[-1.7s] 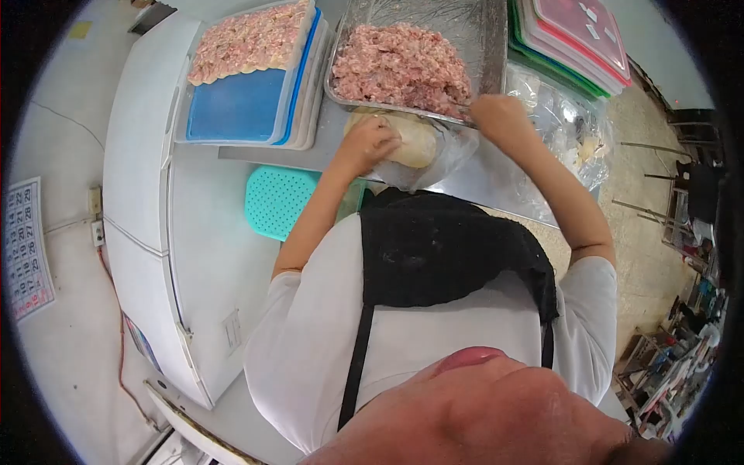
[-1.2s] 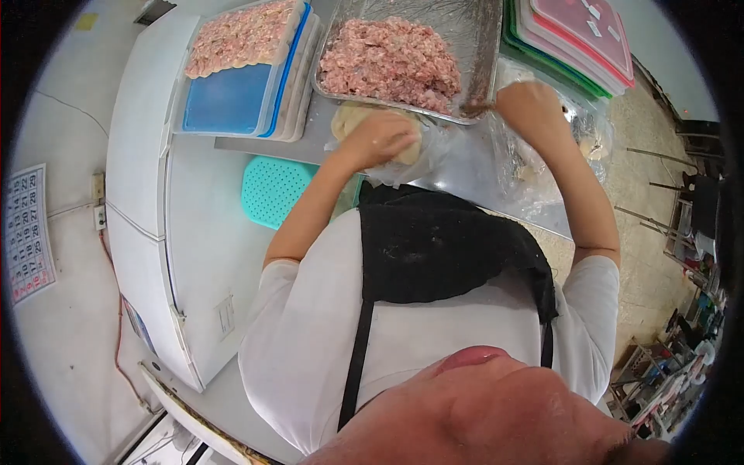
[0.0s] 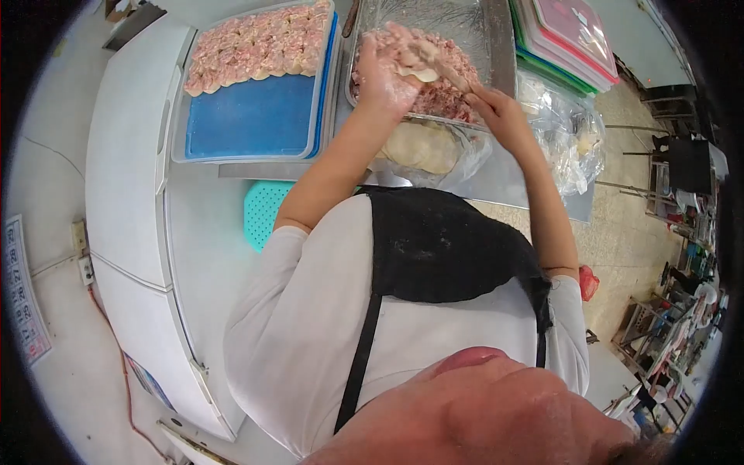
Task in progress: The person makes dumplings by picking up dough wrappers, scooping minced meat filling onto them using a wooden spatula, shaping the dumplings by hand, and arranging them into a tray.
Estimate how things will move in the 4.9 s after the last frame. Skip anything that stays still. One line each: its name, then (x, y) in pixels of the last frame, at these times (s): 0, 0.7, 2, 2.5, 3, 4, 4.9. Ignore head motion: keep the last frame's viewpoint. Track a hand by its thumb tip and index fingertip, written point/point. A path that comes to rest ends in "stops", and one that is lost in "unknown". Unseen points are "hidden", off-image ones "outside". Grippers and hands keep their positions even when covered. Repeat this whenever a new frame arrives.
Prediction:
wooden spatula: (451, 74) (455, 137) (475, 100) (455, 80) (454, 82) (462, 82) (387, 96)
round dough wrapper (dumpling): (412, 58) (407, 76) (396, 74) (395, 77) (408, 72) (415, 79) (322, 102)
left hand: (367, 32)/(405, 31) (366, 57)/(397, 50) (360, 52)/(397, 53) (364, 53)/(398, 55) (366, 47)/(414, 43) (452, 93)/(430, 75) (342, 124)/(330, 89)
right hand: (470, 100)/(471, 89) (482, 148)/(481, 142) (480, 104)/(479, 100) (475, 92)/(474, 84) (498, 99)/(491, 85) (488, 97)/(478, 85) (439, 120)/(432, 100)

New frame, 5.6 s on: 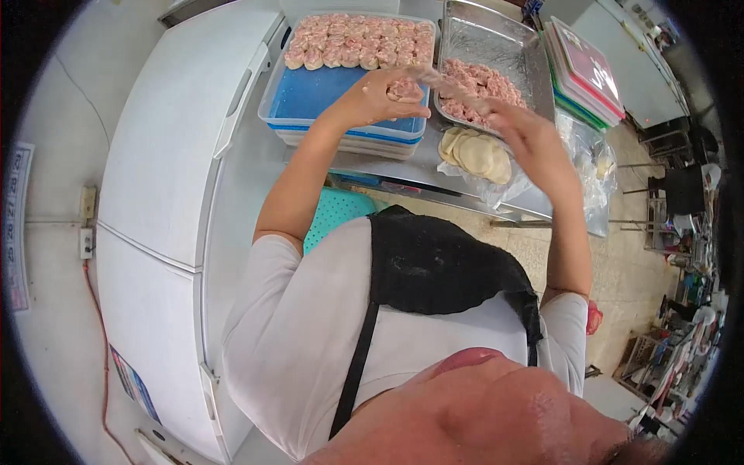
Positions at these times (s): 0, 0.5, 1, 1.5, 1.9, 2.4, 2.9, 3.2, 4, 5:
wooden spatula: (459, 94) (537, 146) (552, 178) (552, 140) (539, 130) (545, 140) (542, 139) (520, 133) (522, 95) (533, 108)
round dough wrapper (dumpling): (403, 90) (393, 79) (420, 76) stops
round dough wrapper (dumpling): hidden hidden hidden hidden hidden (480, 152) (482, 124) (472, 97) (489, 78) (501, 103)
left hand: (430, 115)/(426, 91) (395, 94)/(396, 69) (427, 85)/(427, 48) (405, 67)/(412, 42) (494, 100)/(495, 93) (490, 159)/(485, 152) (483, 119)/(476, 108) (472, 92)/(468, 85) (456, 47)/(487, 58) (517, 116)/(503, 93)
right hand: (496, 121)/(488, 107) (548, 177)/(542, 168) (557, 207)/(550, 197) (562, 161)/(559, 148) (554, 139)/(554, 140) (564, 143)/(567, 143) (553, 138)/(557, 142) (534, 135)/(533, 141) (551, 114)/(544, 105) (555, 118)/(547, 109)

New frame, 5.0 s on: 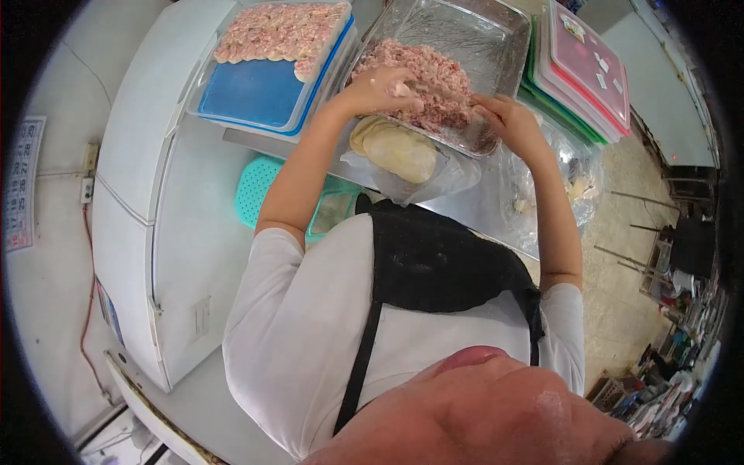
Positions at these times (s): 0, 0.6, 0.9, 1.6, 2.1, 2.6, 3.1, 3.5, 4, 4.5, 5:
wooden spatula: (448, 96) (428, 104) (366, 94) (408, 99) (461, 132) (480, 127) (505, 130) (488, 116) (457, 139) (448, 133) (459, 116)
round dough wrapper (dumpling): (402, 90) (389, 93) (340, 84) (257, 74) (293, 65) stops
round dough wrapper (dumpling): hidden hidden hidden hidden hidden hidden hidden (405, 154) (389, 136) (396, 147) (417, 157)
left hand: (417, 106)/(411, 78) (410, 118)/(415, 83) (355, 103)/(355, 76) (256, 89)/(258, 59) (297, 75)/(291, 37) (276, 58)/(278, 25) (392, 137)/(398, 127) (398, 148)/(395, 142) (382, 134)/(382, 125) (392, 141)/(396, 138) (430, 159)/(435, 154)
right hand: (479, 111)/(473, 99) (464, 128)/(461, 117) (412, 114)/(411, 99) (415, 131)/(421, 123) (459, 165)/(462, 153) (511, 135)/(518, 134) (511, 135)/(514, 137) (512, 123)/(517, 125) (474, 150)/(479, 154) (460, 135)/(470, 151) (466, 118)/(462, 134)

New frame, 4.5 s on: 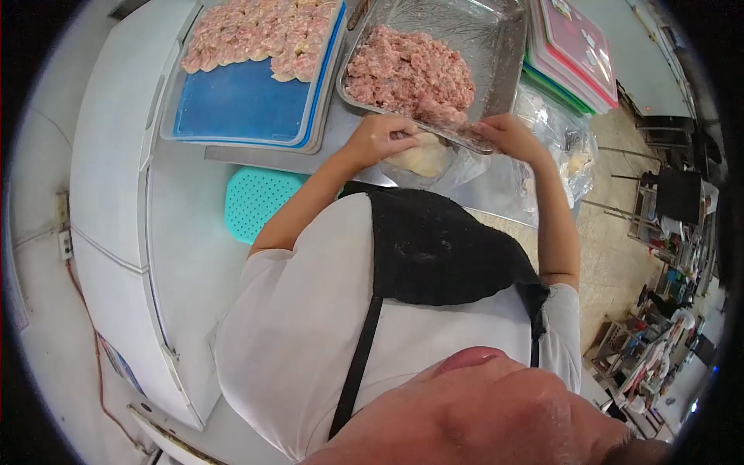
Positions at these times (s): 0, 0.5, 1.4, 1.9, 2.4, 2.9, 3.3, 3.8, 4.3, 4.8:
wooden spatula: (463, 126) (478, 110) (450, 105) (463, 96) (431, 87) (489, 86) (470, 104) (458, 82) (464, 108) (393, 108)
round dough wrapper (dumpling): (416, 146) (433, 152) (420, 107) (402, 66) (394, 67) (416, 67) (443, 95) (411, 75) (438, 94) (330, 102)
left hand: (413, 142)/(414, 137) (449, 155)/(451, 147) (410, 107)/(410, 101) (381, 53)/(394, 47) (349, 39)/(393, 39) (415, 54)/(414, 32) (468, 118)/(476, 85) (438, 97)/(418, 71) (457, 120)/(454, 89) (352, 129)/(349, 82)
right hand: (477, 128)/(486, 141) (488, 113)/(481, 127) (436, 116)/(432, 119) (465, 108)/(452, 111) (459, 111)/(460, 102) (498, 97)/(489, 91) (496, 120)/(481, 111) (481, 98)/(476, 86) (502, 130)/(489, 112) (435, 133)/(426, 104)

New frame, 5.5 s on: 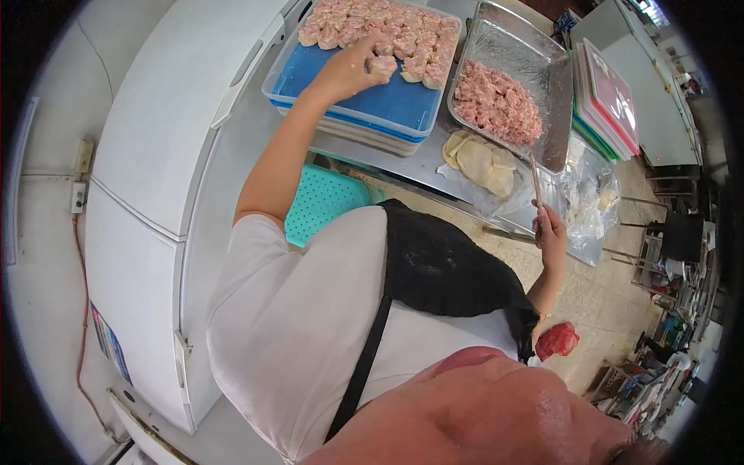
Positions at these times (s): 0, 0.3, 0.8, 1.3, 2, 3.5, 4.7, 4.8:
wooden spatula: (536, 184) (536, 175) (546, 146) (570, 128) (546, 157) (559, 140) (571, 133) (567, 132)
round dough wrapper (dumpling): (382, 66) (399, 60) stops
round dough wrapper (dumpling): hidden hidden hidden hidden (531, 173) (528, 124) (546, 107) (547, 114)
left hand: (383, 78)/(382, 38) (403, 70)/(406, 26) (378, 55)/(393, 24) (399, 75)/(409, 56) (517, 156)/(525, 145) (524, 115)/(527, 111) (554, 112)/(538, 78) (554, 126)/(553, 84)
right hand: (542, 209)/(534, 203) (543, 200)/(536, 194) (571, 162)/(568, 157) (593, 129)/(595, 129) (564, 163)/(564, 164) (566, 140)/(551, 145) (581, 136)/(570, 135) (583, 145)/(571, 144)

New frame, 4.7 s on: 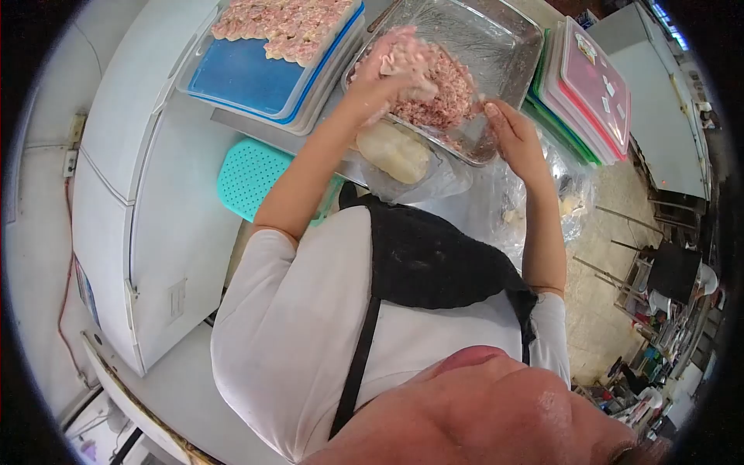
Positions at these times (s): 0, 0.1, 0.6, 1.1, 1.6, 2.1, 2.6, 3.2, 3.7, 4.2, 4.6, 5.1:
wooden spatula: (477, 106) (464, 103) (453, 93) (457, 111) (373, 70) (415, 122) (438, 131) (483, 144) (494, 101) (484, 120) (477, 129) (487, 142)
round dough wrapper (dumpling): (409, 70) (413, 79) (399, 86) (411, 95) (317, 76) (243, 53) (264, 41) stops
round dough wrapper (dumpling): hidden hidden hidden hidden hidden hidden hidden (385, 144) (385, 144) (387, 146) (383, 145) (377, 102)
left hand: (419, 74)/(413, 36) (433, 95)/(430, 40) (421, 102)/(412, 82) (428, 124)/(432, 83) (331, 103)/(338, 69) (243, 70)/(243, 41) (269, 48)/(265, 11) (301, 67)/(305, 53) (378, 147)/(379, 134) (377, 148)/(384, 130) (372, 136)/(376, 129) (363, 93)/(376, 84)
right hand: (488, 109)/(479, 110) (486, 120)/(476, 121) (479, 118)/(475, 101) (489, 141)/(484, 130) (403, 106)/(408, 92) (420, 146)/(425, 137) (443, 154)/(442, 159) (505, 144)/(507, 149) (514, 119)/(516, 122) (503, 135)/(505, 139) (500, 139)/(504, 143) (505, 148)/(509, 154)

